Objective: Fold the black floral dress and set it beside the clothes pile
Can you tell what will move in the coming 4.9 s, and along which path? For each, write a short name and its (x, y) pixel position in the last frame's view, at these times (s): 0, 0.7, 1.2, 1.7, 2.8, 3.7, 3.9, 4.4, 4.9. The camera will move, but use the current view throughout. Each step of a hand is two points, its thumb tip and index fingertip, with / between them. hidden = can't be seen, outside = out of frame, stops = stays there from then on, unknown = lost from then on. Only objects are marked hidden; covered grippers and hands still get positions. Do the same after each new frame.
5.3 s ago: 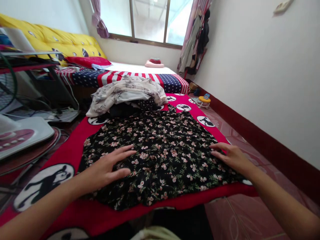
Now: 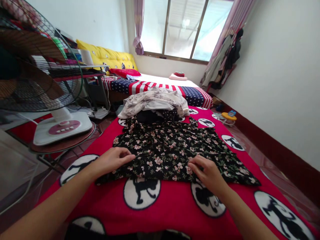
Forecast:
black floral dress: (167, 152) (170, 141) (161, 150) (167, 153) (170, 151) (172, 153) (170, 154) (169, 156) (164, 142)
left hand: (136, 158)/(133, 161) (148, 152)/(147, 150) (148, 151)/(146, 151) (144, 153)/(146, 151) (161, 142)/(164, 142) (170, 149)/(169, 151) (174, 146)/(175, 143) (173, 144)/(170, 146) (183, 157)/(185, 151)
right hand: (188, 165)/(187, 168) (137, 126)/(131, 120) (141, 95)/(138, 94) (181, 77)/(179, 76) (233, 113)/(239, 111) (226, 162)/(225, 157) (227, 171)/(222, 164) (231, 150)/(230, 153) (209, 159)/(207, 150)

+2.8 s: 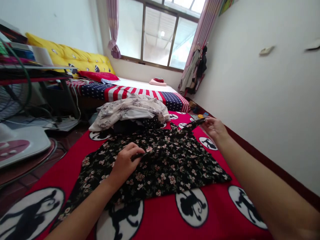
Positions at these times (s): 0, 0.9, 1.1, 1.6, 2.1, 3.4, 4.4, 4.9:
black floral dress: (153, 163) (154, 164) (153, 165) (152, 167) (146, 153) (161, 161) (164, 158) (162, 158)
left hand: (141, 155)/(145, 155) (151, 162)/(151, 163) (157, 156)/(157, 152) (156, 154)/(153, 156) (166, 167)/(168, 160) (102, 195)/(99, 192) (112, 197)/(112, 194) (99, 179)/(102, 176)
right hand: (206, 118)/(210, 117) (205, 164)/(204, 160) (206, 173)/(202, 167) (207, 152)/(207, 154) (190, 164)/(187, 155) (132, 180)/(133, 178) (146, 161)/(144, 158) (143, 178)/(139, 173)

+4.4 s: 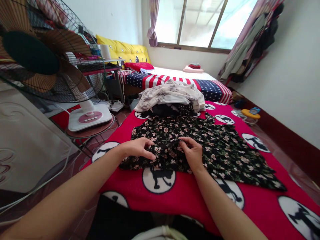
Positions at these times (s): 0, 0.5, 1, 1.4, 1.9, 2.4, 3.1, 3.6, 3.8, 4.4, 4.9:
black floral dress: (200, 141) (197, 142) (195, 143) (201, 142) (182, 146) (190, 142) (186, 143) (186, 145) (189, 145) (185, 144) (183, 141)
left hand: (156, 159)/(154, 157) (143, 146)/(145, 144) (160, 154)/(163, 151) (159, 148)/(157, 146) (158, 145)/(159, 144) (177, 148)/(187, 146) (184, 166)/(185, 160) (185, 152)/(182, 157) (184, 153)/(186, 154) (182, 153)/(187, 155) (182, 157)/(190, 150)
right hand: (181, 141)/(179, 139) (176, 154)/(174, 149) (177, 156)/(175, 158) (180, 142)/(180, 138) (184, 137)/(185, 137) (194, 133)/(192, 135) (205, 164)/(203, 165) (206, 160)/(203, 161) (214, 157)/(209, 153) (240, 148)/(237, 144) (233, 149)/(235, 150)

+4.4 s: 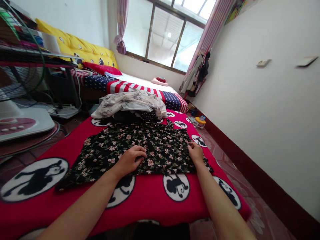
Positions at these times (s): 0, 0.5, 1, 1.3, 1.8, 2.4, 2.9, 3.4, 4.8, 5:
black floral dress: (147, 148) (146, 146) (142, 150) (146, 149) (149, 150) (148, 163) (144, 165) (143, 167) (146, 155) (149, 159)
left hand: (143, 158)/(147, 158) (143, 161)/(151, 154) (132, 181)/(140, 160) (89, 175)/(114, 163) (80, 172)/(111, 165) (64, 189)/(102, 179) (112, 170)/(120, 163) (124, 136)/(125, 133) (126, 139)/(126, 132) (126, 139)/(126, 132)
right hand: (189, 146)/(187, 143) (185, 147)/(186, 148) (189, 156)/(189, 148) (203, 173)/(191, 158) (204, 169)/(189, 160) (211, 185)/(193, 173) (182, 168)/(178, 162) (169, 151)/(168, 152) unknown

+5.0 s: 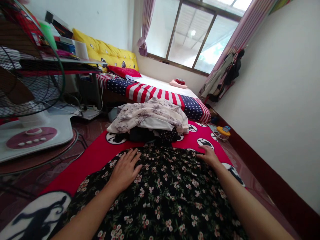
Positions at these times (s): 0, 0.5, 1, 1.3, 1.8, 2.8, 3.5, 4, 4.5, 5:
black floral dress: (165, 193) (164, 205) (167, 237) outside (164, 210) (162, 227) (154, 223) (162, 230) (160, 233) (158, 226)
left hand: (140, 165)/(141, 154) (139, 161)/(139, 151) (152, 181)/(155, 150) (171, 199)/(177, 174) (131, 181)/(142, 170) (127, 183)/(130, 175) unknown
right hand: (199, 153)/(199, 149) (212, 127)/(213, 127) (230, 172)/(234, 170) (179, 201)/(178, 188) (214, 168)/(209, 159) (240, 189)/(236, 185) (238, 227)/(235, 224) (237, 222)/(235, 217) (248, 225)/(249, 228) (222, 188)/(227, 195)

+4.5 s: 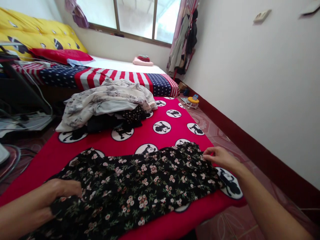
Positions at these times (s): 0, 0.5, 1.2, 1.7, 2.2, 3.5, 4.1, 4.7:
black floral dress: (134, 190) (140, 188) (137, 187) (134, 189) (134, 197) (130, 199) (133, 202) (139, 206)
left hand: (78, 192)/(77, 208) (115, 157)/(121, 153) (114, 160)/(115, 158) (114, 159)/(116, 158) (110, 161)/(114, 158) (84, 174)/(93, 173) (76, 196)/(86, 190) (79, 192)/(86, 188)
right hand: (203, 157)/(204, 158) (188, 141)/(192, 145) (185, 138)/(182, 136) (184, 151)/(189, 141) (154, 174)/(153, 162) (142, 187)/(139, 180) (196, 210)/(192, 192) (238, 233)/(233, 207)

